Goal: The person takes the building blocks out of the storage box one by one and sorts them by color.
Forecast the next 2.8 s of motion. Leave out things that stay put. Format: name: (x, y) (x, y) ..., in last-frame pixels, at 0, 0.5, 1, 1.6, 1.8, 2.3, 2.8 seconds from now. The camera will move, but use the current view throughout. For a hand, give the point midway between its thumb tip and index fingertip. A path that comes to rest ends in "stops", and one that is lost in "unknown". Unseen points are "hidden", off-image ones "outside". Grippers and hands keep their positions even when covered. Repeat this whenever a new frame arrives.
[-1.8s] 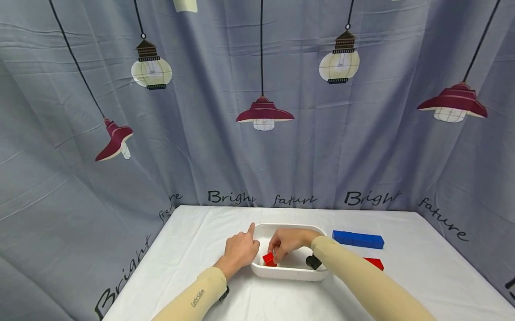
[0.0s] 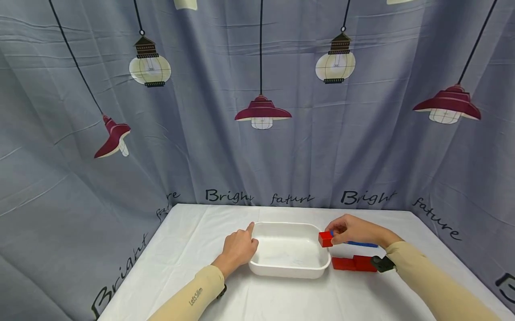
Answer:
small red cube block: (325, 239) (349, 243) (368, 245) (383, 254) (385, 259) (384, 264) (382, 265)
right hand: (335, 239) (357, 242) (378, 247) (392, 254) (394, 258) (392, 265) (390, 265)

